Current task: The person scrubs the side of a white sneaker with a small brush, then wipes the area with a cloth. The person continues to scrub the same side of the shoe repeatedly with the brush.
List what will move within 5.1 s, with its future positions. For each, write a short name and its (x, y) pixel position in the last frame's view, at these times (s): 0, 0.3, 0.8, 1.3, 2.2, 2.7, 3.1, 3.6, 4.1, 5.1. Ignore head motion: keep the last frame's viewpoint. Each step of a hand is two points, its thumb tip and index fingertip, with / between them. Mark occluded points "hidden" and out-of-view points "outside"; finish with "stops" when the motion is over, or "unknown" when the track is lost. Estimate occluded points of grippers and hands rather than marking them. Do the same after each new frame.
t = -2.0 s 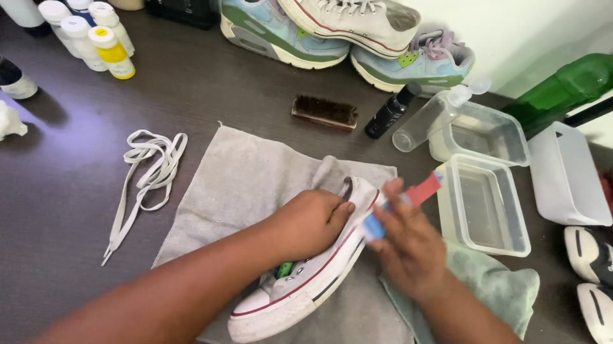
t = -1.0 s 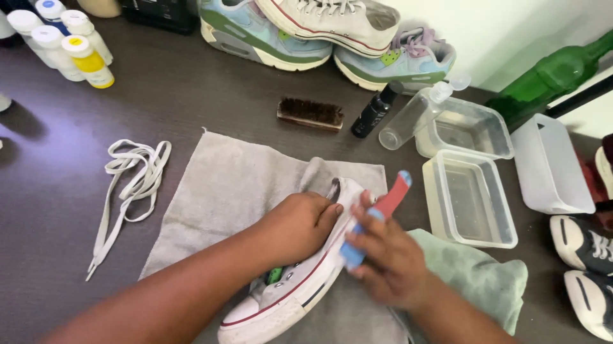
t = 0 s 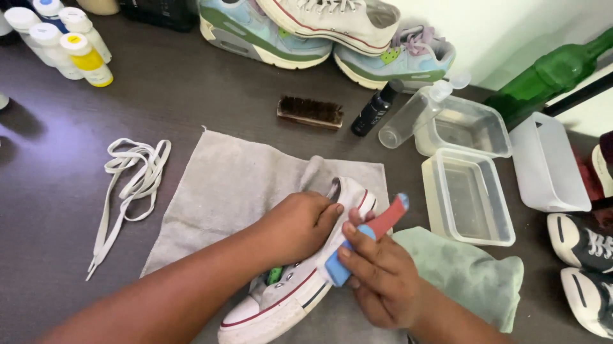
white unlaced sneaker with red stripe: (306, 273) (313, 266) (311, 265) (307, 259) (302, 267) (302, 270) (303, 267) (300, 273) (294, 277) (295, 269)
small red and blue scrub brush: (364, 239) (450, 218) (446, 201) (399, 195) (380, 208) stops
green microfiber cloth: (462, 277) (462, 277) (462, 277) (462, 277) (439, 289) (519, 293) (451, 188) (349, 198) (333, 251) (341, 196)
left hand: (340, 206)/(327, 227) (344, 205)/(319, 228) (339, 208)/(314, 229) (336, 207)/(328, 228) (340, 204)/(314, 229) (340, 206)/(315, 231) (339, 204)/(314, 230) (333, 206)/(337, 205) (339, 207)/(323, 218) (326, 208)/(324, 218)
right hand: (359, 276)/(343, 253) (421, 217)/(435, 193) (426, 201)/(432, 177) (391, 194)/(388, 183) (475, 309)/(497, 313) (547, 312)/outside (488, 210)/(520, 194) (358, 232)/(358, 185) (342, 309)/(325, 259) (356, 244)/(344, 206)

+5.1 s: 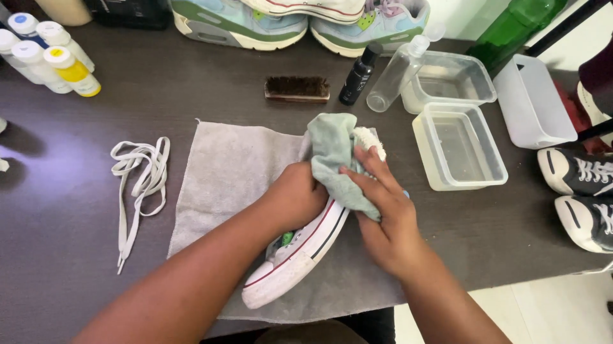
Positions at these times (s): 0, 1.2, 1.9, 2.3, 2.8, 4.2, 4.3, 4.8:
white unlaced sneaker with red stripe: (308, 237) (312, 238) (308, 236) (314, 235) (294, 261) (317, 234) (315, 234) (319, 225)
small red and blue scrub brush: (375, 151) (375, 151) (375, 151) (375, 151) (375, 151) (375, 151) (375, 151) (394, 148)
green microfiber cloth: (340, 162) (341, 164) (362, 195) (334, 168) (356, 237) (532, 236) stops
left hand: (328, 176)/(327, 187) (333, 178)/(331, 181) (337, 173)/(325, 187) (331, 177)/(330, 180) (338, 171)/(313, 189) (344, 169)/(317, 196) stops
right hand: (361, 203)/(345, 168) (362, 195)/(346, 164) (406, 174)/(403, 150) (355, 193)/(349, 164) (416, 244)/(399, 208) (457, 186)/(463, 169) (423, 174)/(431, 151) (376, 171)/(388, 162)

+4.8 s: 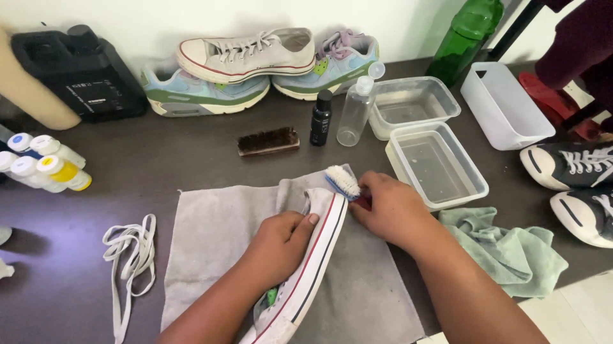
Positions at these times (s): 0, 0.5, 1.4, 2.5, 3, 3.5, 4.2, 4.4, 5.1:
small red and blue scrub brush: (351, 189) (363, 172) (340, 200) (344, 207) (343, 221) (345, 187) (339, 209) (329, 220) (327, 225)
left hand: (314, 215)/(295, 244) (312, 216)/(294, 244) (308, 216)/(309, 244) (312, 217)/(309, 245) (309, 216)/(300, 233) (311, 217)/(302, 236) (312, 218)/(300, 239) stops
right hand: (352, 206)/(363, 194) (363, 193)/(366, 178) (329, 186)/(345, 186) (329, 184)/(341, 189) (321, 203)/(336, 209) (343, 167)/(352, 180) (334, 181)/(351, 198) (327, 192)/(345, 209) (325, 198)/(345, 211)

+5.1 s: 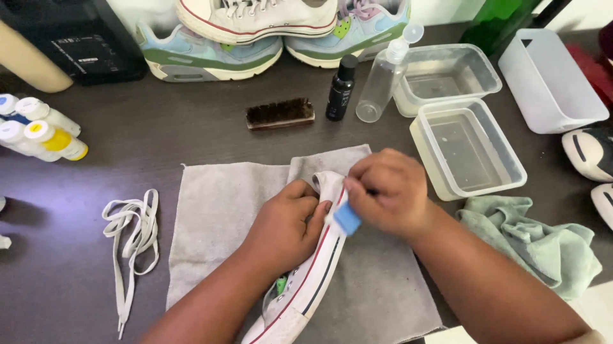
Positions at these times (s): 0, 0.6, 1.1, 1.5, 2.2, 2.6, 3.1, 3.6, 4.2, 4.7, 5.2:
small red and blue scrub brush: (349, 214) (365, 175) (350, 212) (357, 192) (362, 171) (362, 173) (344, 224) (348, 229) (360, 180) (343, 214) (336, 251)
right hand: (344, 180)/(365, 195) (371, 142)/(388, 167) (347, 179)/(366, 194) (353, 166)/(373, 182) (368, 142)/(383, 167) (364, 142)/(379, 168) (338, 191)/(361, 208) (338, 198)/(362, 210) (365, 147)/(379, 174) (341, 182)/(361, 201) (325, 216)/(349, 233)

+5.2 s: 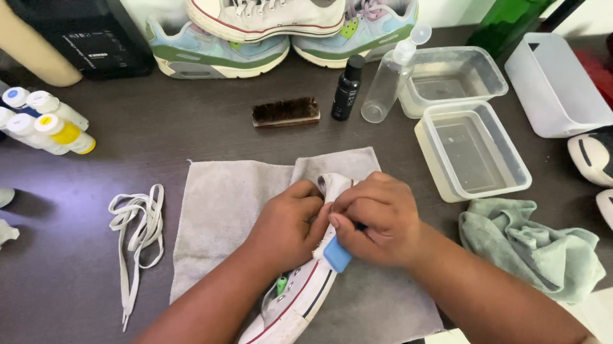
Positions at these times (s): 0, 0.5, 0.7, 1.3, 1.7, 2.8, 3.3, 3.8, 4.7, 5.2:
small red and blue scrub brush: (339, 249) (354, 223) (359, 192) (349, 230) (351, 236) (368, 205) (353, 257) (355, 246) (371, 202) (371, 181)
right hand: (329, 214)/(352, 232) (343, 192)/(365, 203) (357, 160)/(370, 179) (328, 217)/(344, 209) (324, 228)/(339, 218) (352, 173)/(372, 187) (320, 228)/(354, 237) (331, 214)/(359, 223) (350, 171)/(374, 180) (363, 151)/(375, 159)

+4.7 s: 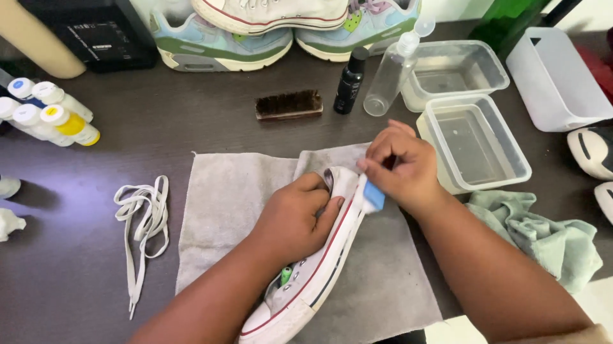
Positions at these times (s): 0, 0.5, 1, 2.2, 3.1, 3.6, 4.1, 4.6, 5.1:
small red and blue scrub brush: (374, 192) (375, 172) (371, 207) (371, 215) (367, 239) (367, 243) (370, 228) (376, 206) (379, 196)
right hand: (355, 161)/(378, 171) (367, 143)/(379, 151) (348, 179)/(370, 181) (349, 185)/(370, 190) (342, 208)/(365, 213) (338, 213)/(362, 218) (349, 198)/(368, 203) (360, 176)/(377, 183) (368, 166)/(381, 174)

